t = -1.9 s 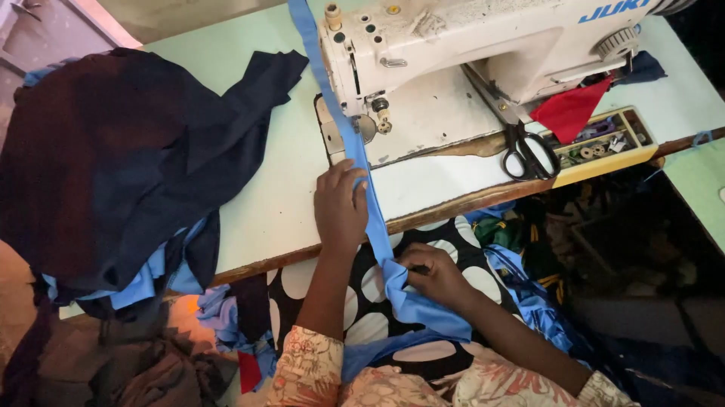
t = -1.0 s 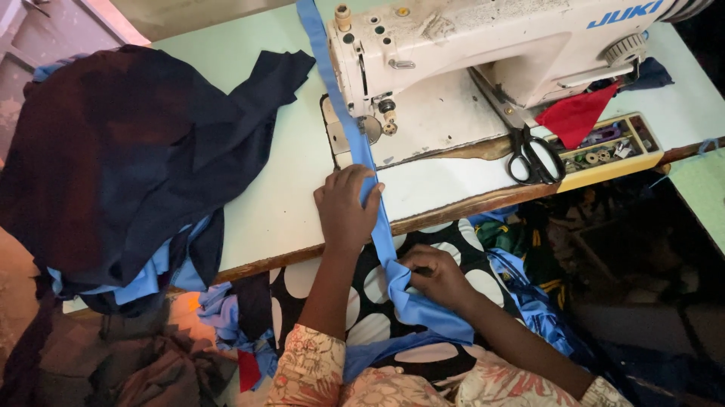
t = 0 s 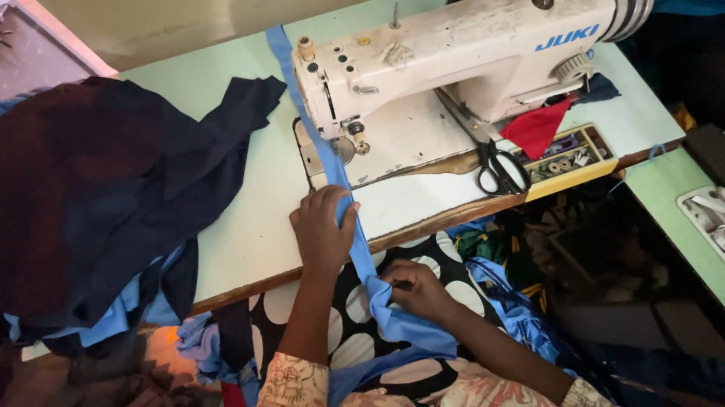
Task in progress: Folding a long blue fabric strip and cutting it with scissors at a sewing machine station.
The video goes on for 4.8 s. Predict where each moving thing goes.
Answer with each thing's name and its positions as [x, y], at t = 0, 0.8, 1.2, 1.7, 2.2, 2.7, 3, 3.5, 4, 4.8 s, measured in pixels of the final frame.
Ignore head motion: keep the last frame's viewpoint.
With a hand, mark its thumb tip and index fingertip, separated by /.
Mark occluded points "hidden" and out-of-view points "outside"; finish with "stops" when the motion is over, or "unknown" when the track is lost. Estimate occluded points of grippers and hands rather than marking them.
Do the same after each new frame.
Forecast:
long blue fabric strip: [358, 246] [358, 247] [358, 247] [359, 247] [359, 249] [359, 247] [359, 245] [360, 246] [359, 245] [358, 229]
left hand: [357, 203]/[347, 194] [354, 203]/[346, 195] [355, 203]/[347, 195] [355, 203]/[347, 195] [355, 203]/[347, 195] [356, 203]/[347, 196] [356, 202]/[348, 195] [356, 203]/[348, 195] [356, 203]/[347, 196] [265, 151]/[272, 151]
right hand: [376, 294]/[380, 290] [376, 293]/[379, 290] [377, 291]/[379, 291] [376, 293]/[379, 292] [376, 294]/[380, 292] [376, 293]/[381, 292] [375, 292]/[380, 292] [376, 292]/[381, 291] [378, 290]/[380, 289] [439, 225]/[414, 225]

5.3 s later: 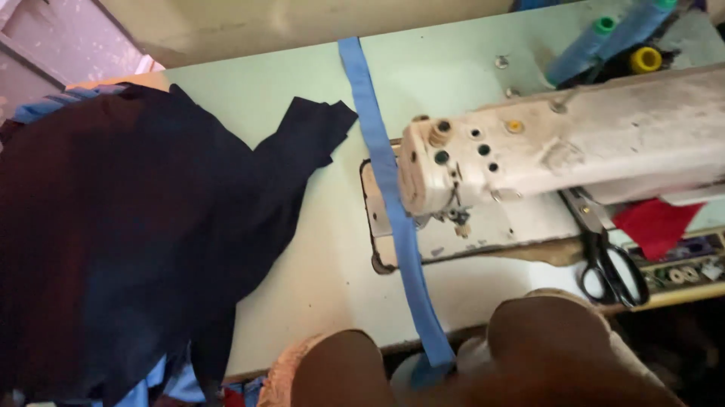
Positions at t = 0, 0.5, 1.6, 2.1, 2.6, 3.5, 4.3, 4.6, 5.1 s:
long blue fabric strip: [418, 301] [418, 301] [418, 301] [418, 301] [418, 301] [412, 324] [413, 324] [414, 317] [414, 309]

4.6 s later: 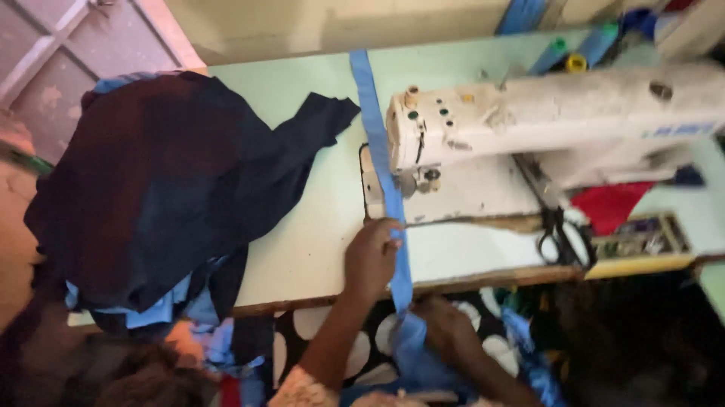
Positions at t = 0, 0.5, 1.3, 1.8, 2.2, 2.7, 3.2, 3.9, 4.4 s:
long blue fabric strip: [400, 271] [400, 264] [402, 245] [396, 269] [402, 276] [400, 274] [400, 279] stops
left hand: [390, 241]/[397, 226] [411, 273]/[403, 238] [403, 193]/[389, 159] [340, 190]/[315, 164] [414, 324]/[402, 314] [406, 315]/[402, 313] [418, 320]/[408, 324] [415, 322]/[403, 316] [419, 323]/[406, 307]
right hand: [414, 321]/[404, 314] [414, 338]/[406, 320] [409, 242]/[398, 231] [505, 230]/[491, 209] [413, 329]/[411, 335] [407, 332]/[407, 323] [414, 331]/[418, 331] stops

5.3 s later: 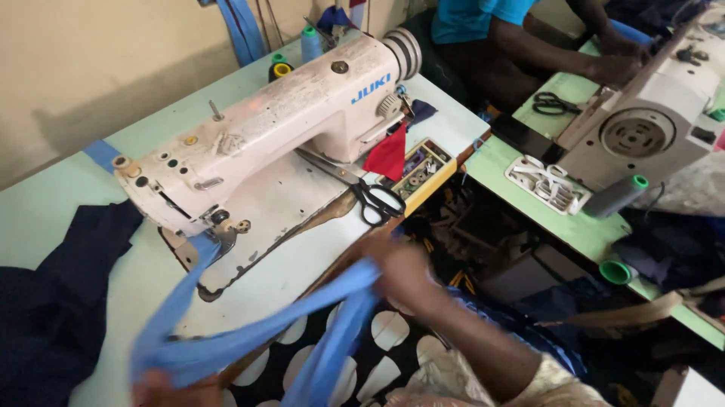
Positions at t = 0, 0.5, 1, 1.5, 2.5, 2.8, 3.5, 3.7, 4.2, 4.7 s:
long blue fabric strip: [215, 348] [279, 316] [250, 353] [265, 359] [281, 357] [286, 356] [292, 343] [279, 330] [272, 327] [272, 326]
left hand: [315, 300]/[290, 291] [87, 362]/[109, 328] [277, 368]/[286, 359] [296, 380]/[297, 368] [308, 380]/[314, 377] [317, 381]/[320, 383] [317, 379]/[311, 390] [313, 383]/[308, 389] [307, 390]/[312, 381] [307, 388]/[311, 382]
right hand: [362, 283]/[356, 250] [526, 171]/[543, 162] [306, 374]/[293, 372] [324, 378]/[316, 379] [330, 389]/[319, 401] [331, 393]/[315, 394] [329, 364]/[313, 346] [327, 369]/[320, 353] stops

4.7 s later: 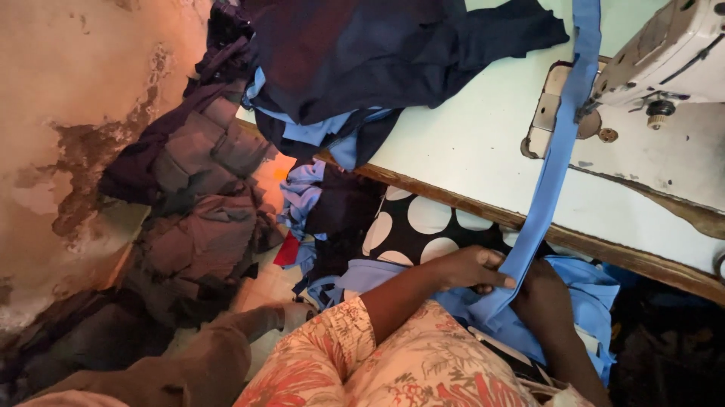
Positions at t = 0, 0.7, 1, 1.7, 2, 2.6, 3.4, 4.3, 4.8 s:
long blue fabric strip: [537, 223] [536, 222] [537, 222] [538, 221] [538, 220] [537, 224] [558, 228] [546, 225] [539, 220]
left hand: [515, 285]/[514, 284] [514, 285]/[513, 284] [513, 285]/[514, 283] [513, 285]/[512, 284] [514, 285]/[512, 283] [515, 291]/[513, 286] [567, 199]/[554, 203] [559, 192]/[548, 161] [301, 71]/[276, 24]
right hand: [505, 285]/[513, 275] [505, 286]/[513, 274] [505, 285]/[514, 271] [503, 286]/[511, 275] [504, 286]/[512, 274] [527, 283]/[540, 258] [554, 297]/[548, 279] [536, 294]/[531, 275] [524, 292]/[522, 270]

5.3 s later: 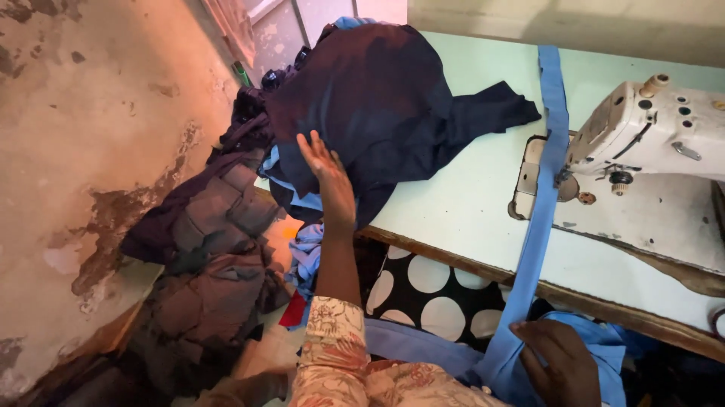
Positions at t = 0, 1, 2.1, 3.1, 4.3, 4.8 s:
long blue fabric strip: [528, 272] [539, 279] [526, 279] [543, 262] [528, 275] [532, 308]
left hand: [318, 161]/[300, 137] [534, 235]/[541, 215] [534, 252]/[542, 237] [556, 221]/[560, 200] [520, 275]/[510, 268] [526, 336]/[525, 335]
right hand: [525, 344]/[518, 324] [549, 349]/[547, 338] [530, 356]/[517, 335] [539, 302]/[534, 290] [529, 318]/[540, 305] [542, 352]/[526, 329]

